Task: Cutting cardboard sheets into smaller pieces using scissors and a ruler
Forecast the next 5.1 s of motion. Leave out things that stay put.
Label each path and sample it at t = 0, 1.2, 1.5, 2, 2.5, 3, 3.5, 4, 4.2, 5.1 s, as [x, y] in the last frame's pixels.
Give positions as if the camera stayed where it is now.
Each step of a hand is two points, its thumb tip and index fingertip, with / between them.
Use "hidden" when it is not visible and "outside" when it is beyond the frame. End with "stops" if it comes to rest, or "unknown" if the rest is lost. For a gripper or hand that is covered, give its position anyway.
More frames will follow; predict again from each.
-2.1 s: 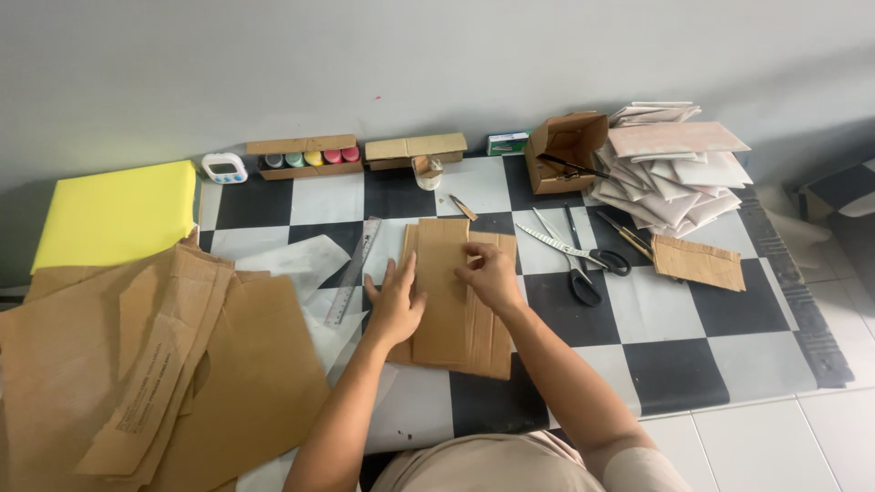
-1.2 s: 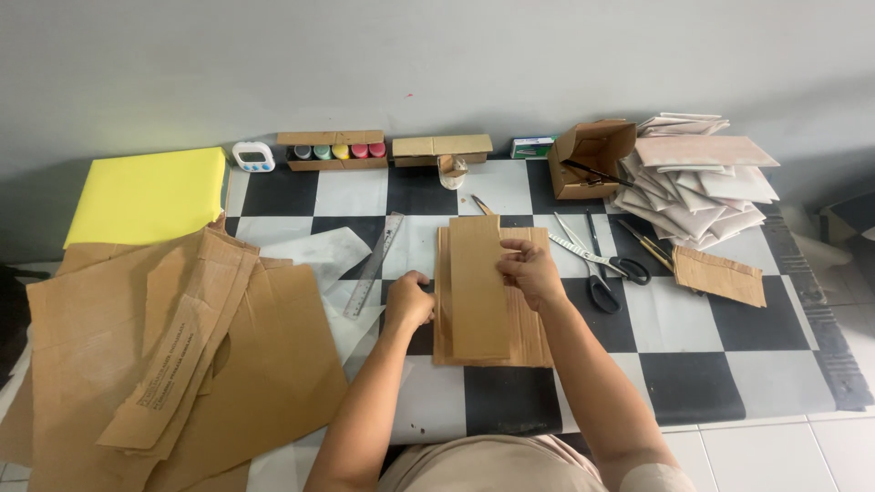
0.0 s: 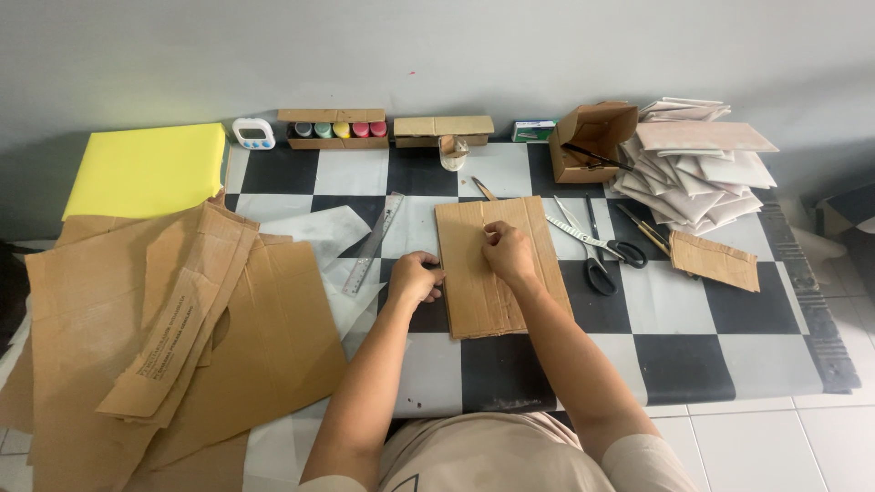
thin black pencil: [593, 221] [593, 221] [593, 221] [534, 188] [509, 207] [507, 204] [508, 199] [507, 203] [507, 204] [515, 234]
left hand: [443, 275]/[437, 265] [462, 277]/[466, 261] [471, 290]/[469, 262] [473, 291]/[475, 251] [470, 291]/[474, 251] [480, 299]/[476, 251] [492, 321]/[476, 252] stops
right hand: [485, 246]/[486, 233] [481, 250]/[486, 243] [545, 224]/[547, 217] [541, 201]/[540, 195] [509, 222]/[501, 218] [500, 209]/[502, 197] [509, 200]/[505, 189] [500, 204]/[499, 184] [499, 208]/[494, 199] [501, 234]/[494, 225]

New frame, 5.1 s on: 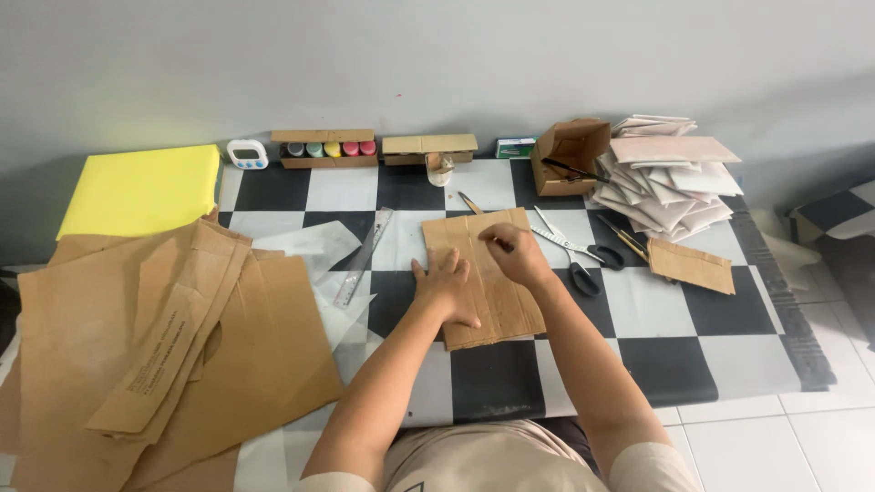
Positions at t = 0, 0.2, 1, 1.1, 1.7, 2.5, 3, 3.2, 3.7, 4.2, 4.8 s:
narrow cardboard template strip: [458, 282] [457, 282] [445, 222] [445, 223] [445, 231] [446, 249] [439, 239] [388, 235] stops
wide creased cardboard sheet: [491, 279] [491, 279] [479, 242] [479, 244] [477, 246] [480, 246] [478, 241] [480, 239] [495, 244] [444, 155] [438, 147]
black-handled scissors: [571, 249] [571, 249] [571, 249] [571, 249] [571, 249] [571, 249] [571, 249] [575, 246] [582, 255] [564, 252] [491, 255]
thin black pencil: [499, 242] [505, 223] [476, 158] [479, 127] [468, 156] [543, 325] [653, 240] [645, 256] stops
left hand: [478, 330]/[465, 263] [477, 330]/[462, 264] [462, 280]/[453, 224] [462, 281]/[453, 224] [462, 287]/[454, 229] [463, 289]/[454, 229] [470, 249]/[427, 207] [424, 245]/[397, 217] [446, 252]/[427, 235] [383, 174]/[374, 167] [378, 174]/[366, 162]
right hand: [487, 243]/[479, 235] [494, 224]/[488, 219] [476, 185]/[474, 175] [473, 162]/[476, 159] [465, 196]/[467, 195] [507, 318]/[508, 317] [576, 277]/[581, 252] [575, 282]/[575, 256] [574, 287]/[588, 257] [560, 276]/[554, 256] [485, 277]/[483, 268]

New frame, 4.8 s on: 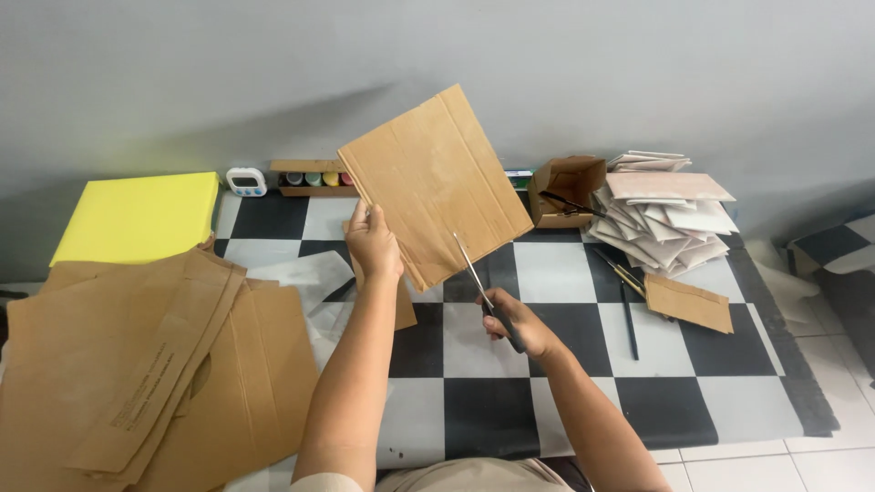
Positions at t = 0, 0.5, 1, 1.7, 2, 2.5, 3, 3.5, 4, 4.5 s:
wide creased cardboard sheet: [435, 187] [446, 185] [450, 190] [466, 201] [485, 212] [488, 212] [492, 212] [499, 219] [501, 217] [432, 189]
black-handled scissors: [485, 297] [487, 293] [487, 296] [490, 295] [494, 288] [497, 286] [498, 287] [504, 282] [506, 285] [516, 332]
left hand: [375, 210]/[364, 197] [388, 198]/[373, 184] [387, 207]/[373, 193] [430, 215]/[390, 182] [447, 228]/[410, 188] [452, 225]/[415, 185] [452, 229]/[417, 190] [459, 234]/[424, 193] [462, 233]/[424, 191] [393, 214]/[359, 180]
right hand: [479, 317]/[478, 307] [483, 316]/[479, 303] [479, 327]/[481, 308] [481, 326]/[485, 308] [481, 314]/[485, 306] [485, 313]/[490, 306] [485, 315]/[490, 305] [488, 307]/[496, 319] [489, 306]/[502, 316] [525, 364]/[517, 353]

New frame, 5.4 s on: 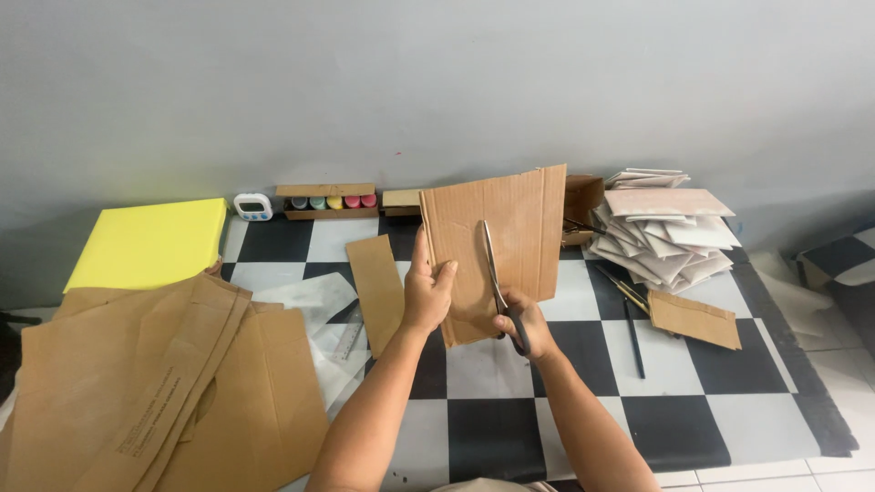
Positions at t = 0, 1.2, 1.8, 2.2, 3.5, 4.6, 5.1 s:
wide creased cardboard sheet: [495, 251] [502, 254] [511, 267] [515, 267] [540, 253] [515, 273] [500, 275]
narrow creased cardboard strip: hidden hidden hidden hidden [487, 293] [383, 298] [383, 294]
black-handled scissors: [499, 292] [502, 290] [510, 287] [511, 288] [520, 282] [600, 297] [601, 296]
left hand: [453, 268]/[423, 229] [465, 279]/[435, 239] [473, 284]/[443, 245] [474, 284]/[443, 242] [480, 298]/[454, 253] [385, 287]/[335, 272] [420, 289]/[391, 264]
right hand: [486, 316]/[484, 300] [484, 318]/[493, 298] [492, 315]/[500, 293] [492, 315]/[502, 295] [498, 303]/[506, 292] [601, 321]/[620, 289] [494, 330]/[532, 272]

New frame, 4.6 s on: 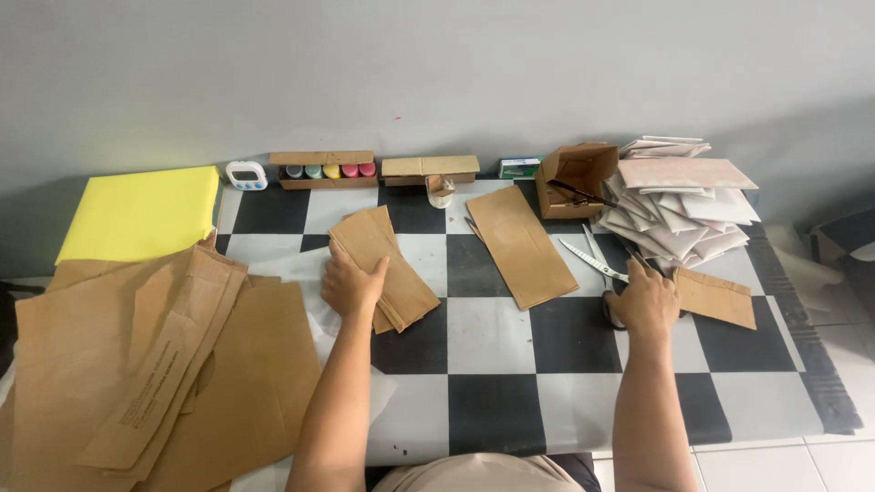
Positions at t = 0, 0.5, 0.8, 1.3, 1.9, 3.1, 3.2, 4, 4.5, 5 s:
wide creased cardboard sheet: [521, 246] [505, 248] [492, 256] [526, 248] [507, 228] [512, 273] [512, 273] [474, 262] [511, 264] [530, 265]
narrow creased cardboard strip: [384, 269] [383, 266] [381, 266] [381, 266] [381, 266] [379, 250] [377, 251] [371, 253] stops
black-handled scissors: [608, 272] [611, 273] [608, 271] [604, 278] [596, 278] [595, 269] [588, 276] [543, 256] [575, 260] [594, 261]
left hand: [385, 259]/[333, 243] [421, 262]/[391, 236] [458, 263]/[436, 257] [492, 244]/[463, 245] [476, 248]/[477, 231] [453, 272]/[442, 254] [440, 277]/[431, 253] [419, 266]/[404, 250] [442, 266]/[444, 248] [467, 278]/[471, 251]
right hand: [608, 297]/[630, 264] [497, 305]/[539, 246] [596, 287]/[610, 267] [595, 321]/[609, 292] [599, 315]/[609, 286] [573, 292]/[593, 275] [583, 304]/[592, 277] [538, 279]/[542, 258] [570, 283]/[581, 264] [589, 283]/[599, 264]

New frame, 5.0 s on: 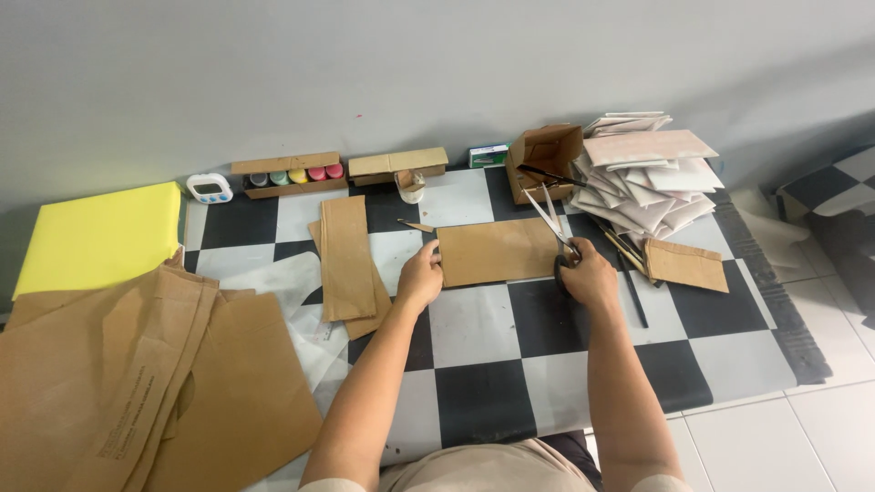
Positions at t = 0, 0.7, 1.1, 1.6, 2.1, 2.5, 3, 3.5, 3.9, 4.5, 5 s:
wide creased cardboard sheet: [500, 250] [506, 248] [508, 246] [506, 247] [504, 249] [498, 252] [459, 273] [459, 281] [466, 285] stops
black-handled scissors: [563, 241] [558, 274] [539, 323] [522, 332] [558, 256] [547, 234] [513, 240] [562, 279] stops
left hand: [438, 269]/[440, 243] [465, 269]/[465, 249] [469, 272]/[468, 252] [468, 271]/[468, 251] [469, 273]/[468, 255] [462, 248]/[460, 226] [437, 295]/[426, 303] [445, 332]/[427, 283] [458, 344]/[437, 284] [457, 353]/[439, 300] [457, 356]/[442, 298]
right hand: [561, 262]/[570, 243] [537, 280]/[541, 281] [527, 329]/[531, 343] [510, 339]/[518, 353] [557, 287]/[566, 257] [555, 263]/[558, 235] [521, 269]/[521, 238] [573, 304]/[565, 282] [573, 308]/[564, 290] [576, 306]/[562, 288] [585, 304]/[567, 287]

